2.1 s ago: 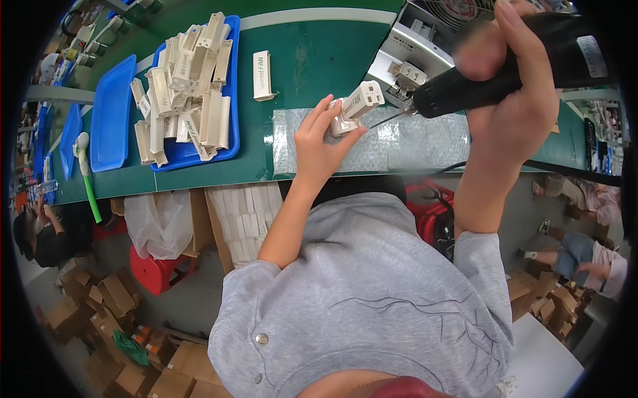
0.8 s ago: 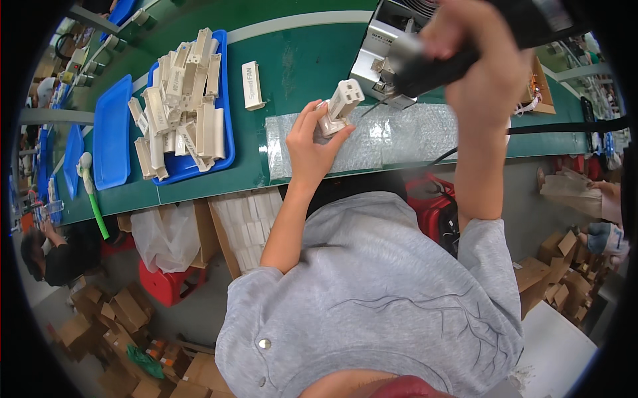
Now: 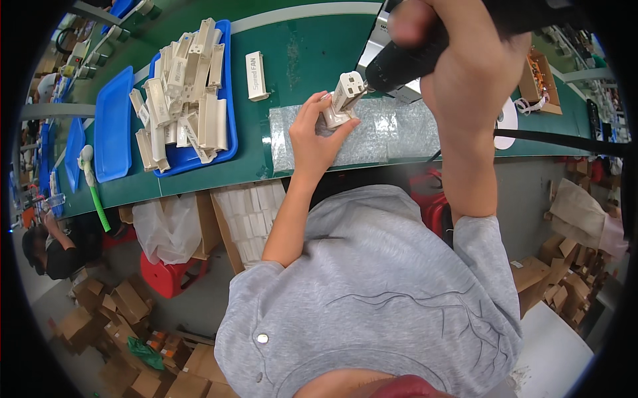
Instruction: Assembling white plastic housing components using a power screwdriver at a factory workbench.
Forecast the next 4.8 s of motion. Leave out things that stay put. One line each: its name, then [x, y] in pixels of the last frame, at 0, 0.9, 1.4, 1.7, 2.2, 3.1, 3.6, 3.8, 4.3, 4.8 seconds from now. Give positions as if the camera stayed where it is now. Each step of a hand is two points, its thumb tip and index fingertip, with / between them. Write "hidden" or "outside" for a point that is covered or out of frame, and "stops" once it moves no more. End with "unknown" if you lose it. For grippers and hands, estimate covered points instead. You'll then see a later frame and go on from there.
black power screwdriver: [449, 35] [456, 41] [477, 21] [434, 42] [377, 46] [395, 40] [540, 24] [540, 48] [477, 30] [389, 37]
right hand: outside [351, 6]/outside outside outside outside outside unknown

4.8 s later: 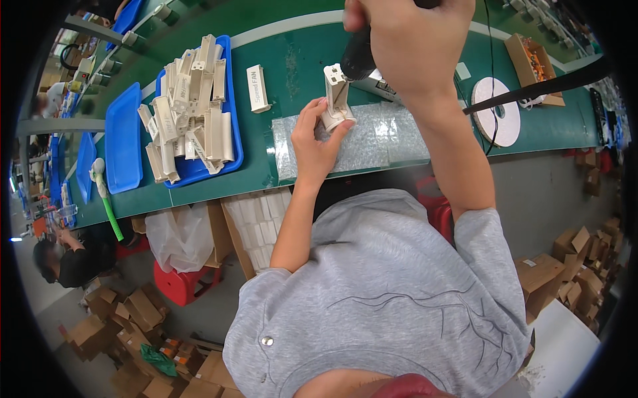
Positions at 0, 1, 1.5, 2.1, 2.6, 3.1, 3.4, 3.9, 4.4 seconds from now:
black power screwdriver: [367, 45] [479, 22] [495, 10] stops
white handheld fan assembly: [336, 98] [336, 97] [283, 21] outside outside stops
white cylindrical fan head: hidden hidden hidden outside hidden hidden hidden hidden [306, 55]
left hand: [350, 123]/[327, 103] [349, 121]/[328, 100] [262, 14]/[274, 15] outside unknown
right hand: outside outside [419, 132]/[434, 100] unknown

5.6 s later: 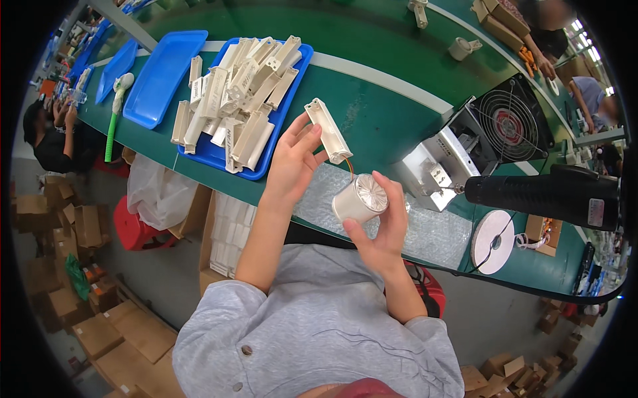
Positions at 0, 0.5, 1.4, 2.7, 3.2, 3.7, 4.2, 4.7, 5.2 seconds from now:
black power screwdriver: [546, 195] [546, 195] [546, 195] [546, 195] [546, 195] [546, 195] [535, 194] [544, 180] [512, 228]
white fan handle housing: [328, 130] [332, 147] [380, 187] [370, 196] [386, 182] [382, 186] [375, 181] [387, 185] [392, 186]
left hand: [316, 125]/[319, 109] [335, 161]/[318, 117] [355, 212]/[366, 179] [374, 205]/[364, 170] [380, 203]/[372, 173] [379, 205]/[369, 177] [367, 204]/[358, 174] [376, 208]/[372, 174] [379, 208]/[375, 173]
right hand: [345, 221]/[373, 175] [345, 211]/[365, 175] [385, 178]/[391, 166] [392, 193]/[388, 194] [399, 193]/[413, 178] [380, 220]/[383, 207] [530, 179]/[558, 148] [559, 142]/[566, 140] [512, 187]/[546, 155]

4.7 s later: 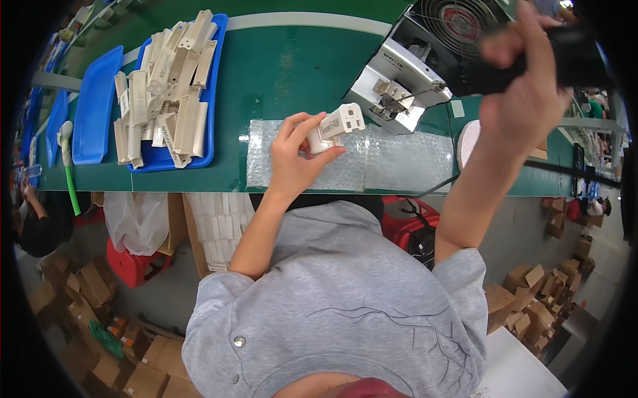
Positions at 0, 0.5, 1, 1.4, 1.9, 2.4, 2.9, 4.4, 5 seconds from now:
black power screwdriver: [523, 65] [511, 121] [492, 93] [489, 89] [494, 87] [508, 66] [498, 79] [510, 79] [462, 59]
white fan handle housing: [341, 120] [348, 119] [344, 118] [345, 117] [343, 116] [342, 116] [341, 114] [338, 116] [330, 107]
right hand: [528, 19]/[534, 19] [489, 69]/[518, 31] [435, 47]/[475, 21] [432, 46]/[471, 25] [438, 54]/[469, 28] [480, 18]/[503, 14] [458, 23]/outside [461, 23]/[490, 15] outside

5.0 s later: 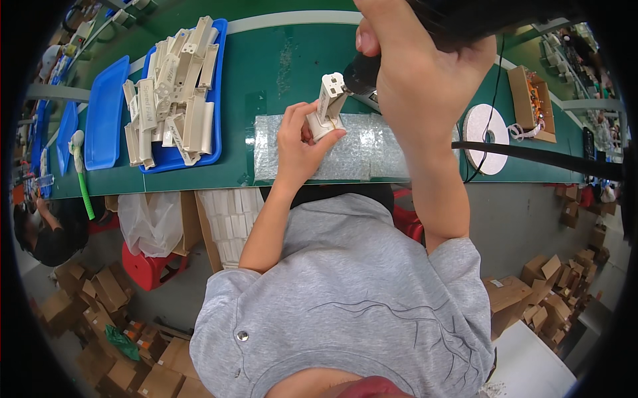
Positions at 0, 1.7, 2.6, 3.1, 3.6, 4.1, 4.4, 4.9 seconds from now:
black power screwdriver: [439, 28] [532, 52] stops
white fan handle housing: [331, 98] outside outside stops
white cylindrical fan head: [322, 125] outside outside stops
white fan handle housing: hidden hidden [168, 79] [152, 128] [171, 160] [196, 142] [206, 135] [312, 113]
white cylindrical fan head: hidden hidden outside outside [255, 149] [280, 149] [278, 148] [323, 138]
left hand: [343, 132]/[321, 105] outside [172, 101]/[151, 83] [128, 149]/[124, 133] [141, 173]/[143, 149] [161, 150]/[168, 122] [174, 141]/[174, 118] [322, 134]/[316, 109]
right hand: outside [397, 142]/[425, 131] outside outside [252, 165]/[242, 118] [270, 168]/[270, 115] [268, 170]/[270, 116] [315, 149]/[321, 107]

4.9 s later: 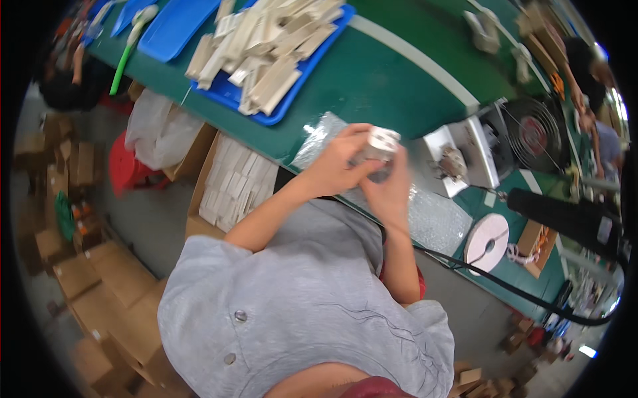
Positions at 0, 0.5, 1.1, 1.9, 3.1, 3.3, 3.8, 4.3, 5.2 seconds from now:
black power screwdriver: [568, 221] [568, 221] [568, 221] [568, 221] [568, 221] [568, 221] [568, 221] [568, 221] [567, 187]
white fan handle housing: [381, 143] [401, 151] [406, 149] [400, 156] [403, 172] [400, 131] [395, 121] [396, 144] [410, 151]
white cylindrical fan head: [373, 167] [372, 158] [373, 148] [372, 149] [381, 156] [375, 153] [367, 142] [369, 146] [378, 153]
left hand: [377, 165]/[385, 142] [378, 179]/[376, 131] [377, 170]/[377, 126] [375, 170]/[377, 128] [380, 173]/[389, 137] [379, 167]/[383, 131] [373, 157]/[374, 125] [386, 159]/[373, 134] [403, 162]/[389, 135]
right hand: [360, 171]/[388, 141] [387, 141]/[393, 134] [425, 135]/[418, 139] [411, 146]/[406, 150] [412, 159]/[404, 157] [430, 158]/[440, 141] [387, 141]/[393, 135] [522, 223]/[562, 245] [579, 162]/[579, 157]

